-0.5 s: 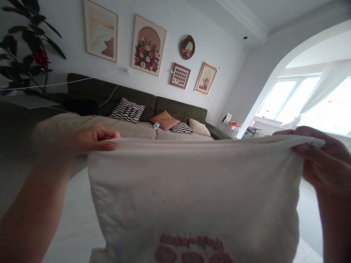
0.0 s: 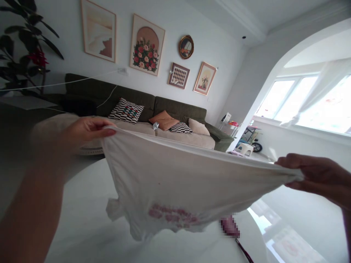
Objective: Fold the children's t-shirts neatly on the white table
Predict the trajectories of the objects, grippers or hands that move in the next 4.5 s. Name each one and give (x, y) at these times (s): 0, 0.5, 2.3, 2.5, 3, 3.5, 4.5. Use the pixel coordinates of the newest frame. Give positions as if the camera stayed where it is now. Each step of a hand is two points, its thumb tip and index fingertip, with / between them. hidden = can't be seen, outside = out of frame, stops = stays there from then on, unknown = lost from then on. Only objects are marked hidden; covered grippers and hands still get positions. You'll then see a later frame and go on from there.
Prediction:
white t-shirt with pink print: (181, 190) (172, 202) (157, 200) (156, 194) (154, 191) (152, 190) (154, 193)
left hand: (113, 134)/(113, 131) (109, 131)/(107, 126) (143, 203)/(143, 192) (144, 201)/(144, 190) stops
right hand: (293, 184)/(285, 171) (244, 161)/(243, 158) (195, 194)/(194, 197) (191, 180)/(190, 183) (190, 174)/(191, 173) (168, 169)/(173, 166) (142, 179)/(146, 171)

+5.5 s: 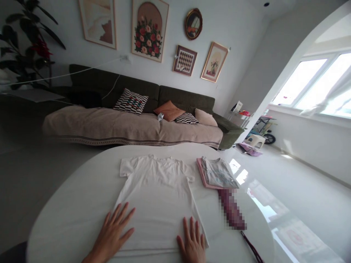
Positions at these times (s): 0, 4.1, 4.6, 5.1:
white t-shirt with pink print: (156, 203) (164, 203) (164, 200) (161, 197)
left hand: (131, 228)/(134, 210) (153, 188)/(151, 178) (156, 196)/(156, 183) (155, 196)/(155, 183)

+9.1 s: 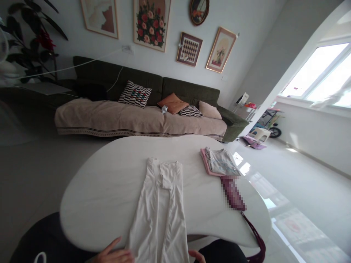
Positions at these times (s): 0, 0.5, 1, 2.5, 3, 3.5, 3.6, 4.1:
white t-shirt with pink print: hidden hidden (160, 192) (168, 181) (168, 187) (172, 198) (172, 198) (173, 202)

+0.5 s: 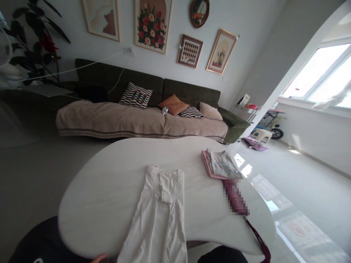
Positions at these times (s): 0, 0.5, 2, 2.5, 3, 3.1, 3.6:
white t-shirt with pink print: hidden (160, 195) (169, 184) (169, 190) (172, 202) (172, 202) (174, 207)

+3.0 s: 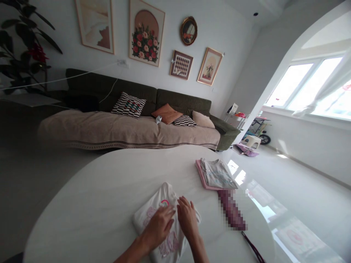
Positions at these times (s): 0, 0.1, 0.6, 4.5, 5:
white t-shirt with blue print: hidden hidden hidden (87, 184) (97, 189)
right hand: (178, 210)/(175, 205) (170, 223)/(176, 212) (175, 214)/(179, 201) (97, 219)/(101, 196) (103, 226)/(106, 205)

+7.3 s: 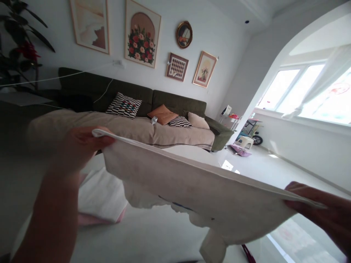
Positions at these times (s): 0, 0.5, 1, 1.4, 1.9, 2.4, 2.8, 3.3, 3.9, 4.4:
white t-shirt with blue print: (197, 191) (180, 153) (167, 206) (168, 207) (170, 196) (165, 196) (166, 192) stops
left hand: (117, 138)/(115, 138) (144, 135)/(145, 134) (136, 238)/(138, 231) (162, 207)/(163, 194) stops
right hand: (284, 201)/(277, 193) (232, 158)/(233, 153) (209, 242)/(207, 236) (176, 217)/(178, 204) (200, 180)/(200, 177) (173, 179)/(175, 173) (175, 169)/(175, 168) (174, 168)/(172, 168) (156, 173)/(158, 165) (174, 172)/(177, 167)

